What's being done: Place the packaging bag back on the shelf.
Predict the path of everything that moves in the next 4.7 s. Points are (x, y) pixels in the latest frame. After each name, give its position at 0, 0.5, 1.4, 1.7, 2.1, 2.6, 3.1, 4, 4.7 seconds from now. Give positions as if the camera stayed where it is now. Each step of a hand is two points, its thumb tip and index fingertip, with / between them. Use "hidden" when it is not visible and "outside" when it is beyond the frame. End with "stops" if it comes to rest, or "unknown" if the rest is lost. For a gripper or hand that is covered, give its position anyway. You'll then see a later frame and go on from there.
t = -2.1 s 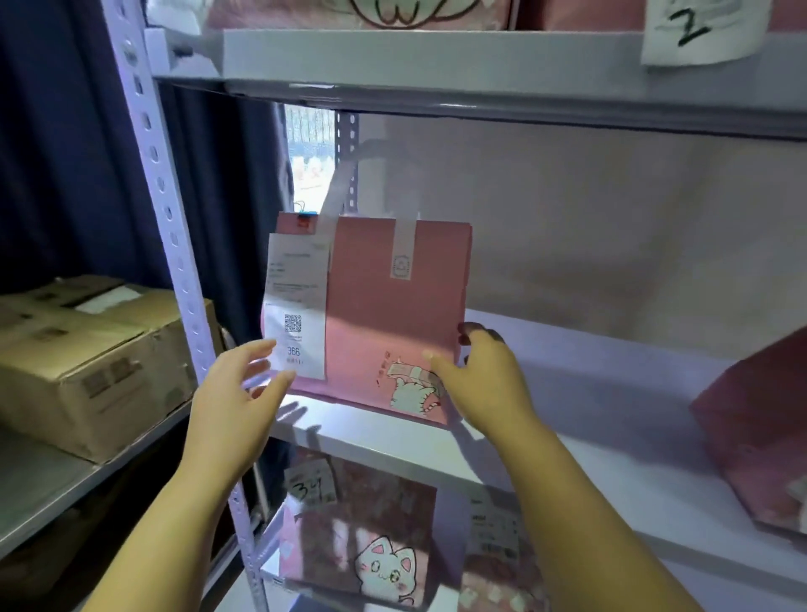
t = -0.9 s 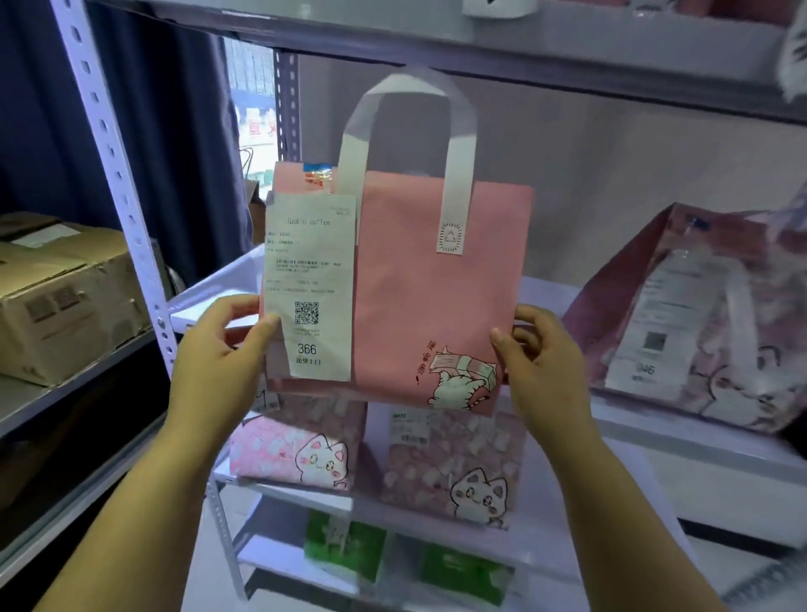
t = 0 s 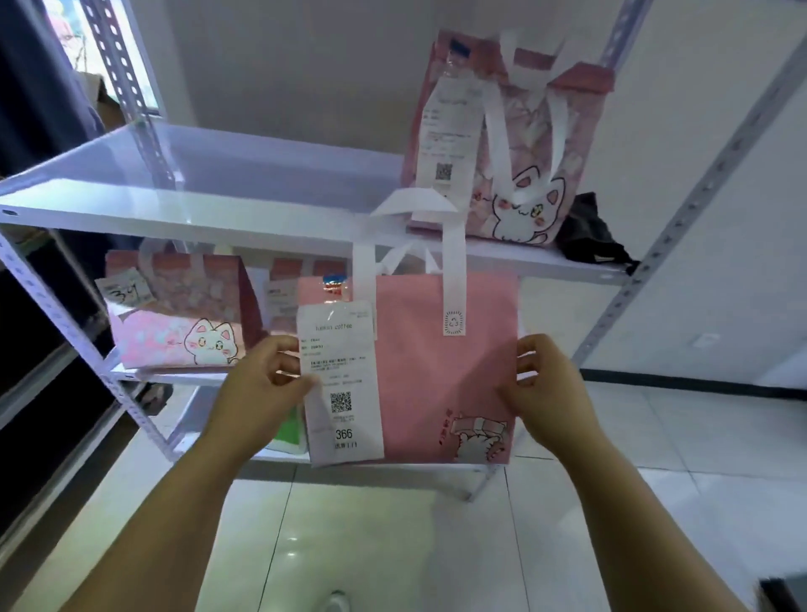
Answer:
plain pink bag with receipt 366: (409, 368) (460, 392) (469, 347) (470, 343) (478, 344) stops
pink cat-pattern bag labeled 39: (180, 310) (180, 310) (180, 310) (180, 310) (180, 310) (180, 310) (180, 310) (211, 318) (195, 361)
left hand: (313, 378)/(311, 354) (400, 371)/(402, 360) (424, 346)/(427, 327) (426, 353)/(425, 333) (396, 379)/(395, 372) (279, 405)/(277, 399) (151, 390)/(147, 386) (118, 334)/(107, 320) (67, 378)/(57, 374)
right hand: (503, 376)/(506, 355) (541, 386)/(540, 366) (506, 366)/(509, 326) (506, 367)/(514, 346) (478, 376)/(473, 372) (375, 378)/(372, 372) (262, 357)/(257, 354) (221, 343)/(245, 326) (224, 375)/(217, 376)

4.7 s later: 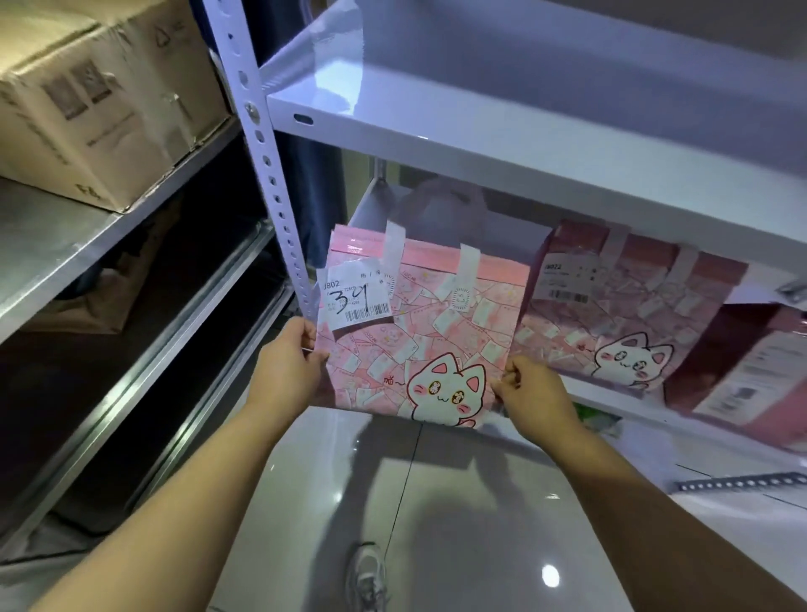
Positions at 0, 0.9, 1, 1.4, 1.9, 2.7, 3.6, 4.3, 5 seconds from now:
pink cat-pattern bag labeled 39: (420, 328) (676, 275) (772, 201) outside outside stops
left hand: (324, 348)/(317, 345) (493, 517)/(492, 531) (585, 440)/(615, 447) (758, 89)/outside (750, 50)/(766, 6) (750, 81)/(725, 66) (503, 532)/(507, 544) (405, 429)/(402, 434) (410, 384)/(406, 367)
right hand: (498, 380)/(497, 384) outside outside outside outside outside (699, 573)/(698, 571) (490, 450)/(490, 454) (463, 409)/(475, 394)

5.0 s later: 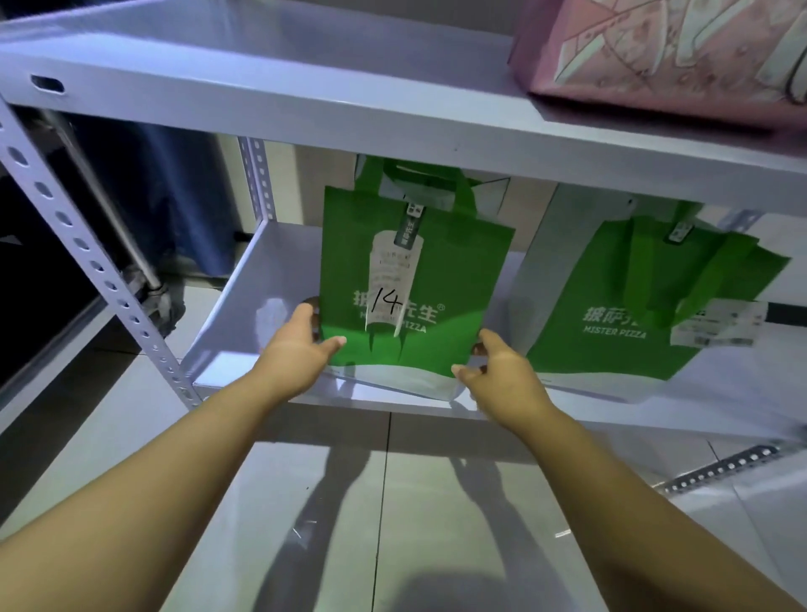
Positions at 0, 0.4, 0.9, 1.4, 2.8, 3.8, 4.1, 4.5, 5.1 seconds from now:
green pizza bag labeled 14: (406, 293) (412, 334) (376, 488) hidden hidden hidden hidden hidden hidden
left hand: (342, 337)/(329, 310) (323, 370)/(312, 375) outside unknown
right hand: (455, 363)/(470, 334) (481, 387)/(494, 404) (566, 560)/(579, 608) unknown

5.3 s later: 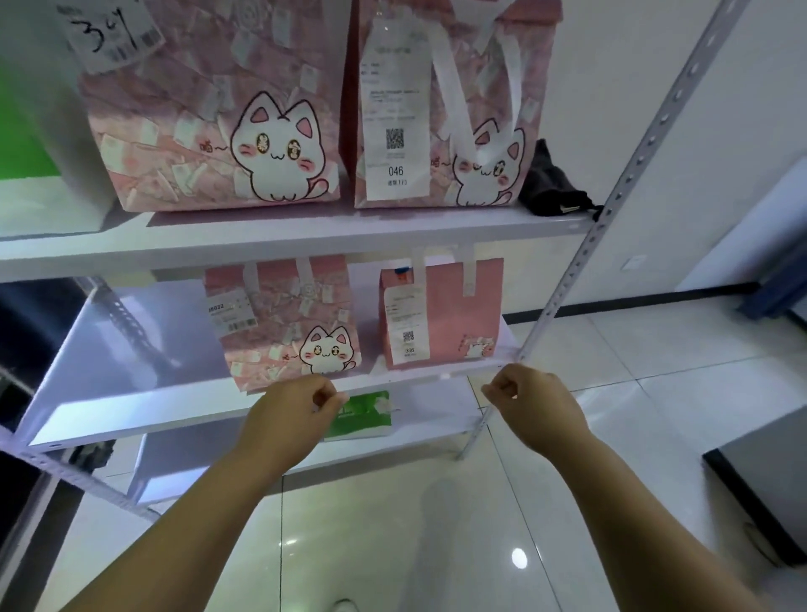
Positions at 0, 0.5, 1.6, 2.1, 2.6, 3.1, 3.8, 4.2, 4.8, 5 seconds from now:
plain pink bag with receipt 366: (441, 313) (441, 313) (463, 349) (358, 398) (166, 438) (104, 387) (127, 357) (130, 351) (123, 349) (123, 349)
left hand: (342, 392)/(335, 406) (395, 354)/(385, 347) (399, 375)/(397, 367) (272, 442)/(265, 436) (39, 503)/(30, 498) outside (18, 405)/(30, 391) (22, 414)/(27, 397) (83, 470)/(85, 461) (138, 482)/(143, 469)
right hand: (485, 384)/(495, 397) (499, 350)/(507, 353) (531, 358)/(521, 357) (449, 404)/(437, 396) (270, 430)/(270, 437) (199, 377)/(199, 383) (179, 386)/(197, 366) (174, 385)/(194, 368) (246, 444)/(248, 447) (307, 461)/(311, 465)

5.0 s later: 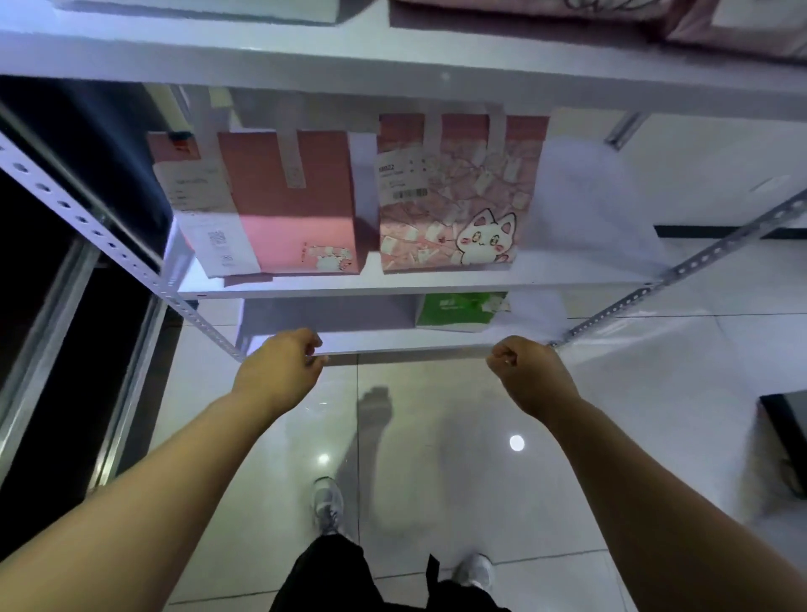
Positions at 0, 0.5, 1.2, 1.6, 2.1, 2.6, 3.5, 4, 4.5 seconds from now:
green pizza bag with barcode tag: (459, 310) (459, 310) (459, 310) (459, 310) (477, 339) (541, 398) (677, 354) (665, 274) (619, 238)
left hand: (321, 349)/(319, 337) (456, 399)/(448, 391) (422, 349)/(418, 344) (426, 326)/(416, 308) (435, 351)/(432, 347) (482, 396)/(484, 393) (591, 356)/(580, 362) (579, 285)/(570, 298) (557, 252)/(544, 262)
right hand: (491, 356)/(493, 361) (582, 387)/(581, 381) (503, 349)/(503, 347) (486, 330)/(497, 313) (500, 348)/(501, 354) (553, 407)/(553, 411) (703, 362)/(699, 367) (697, 295)/(685, 298) (654, 255)/(651, 249)

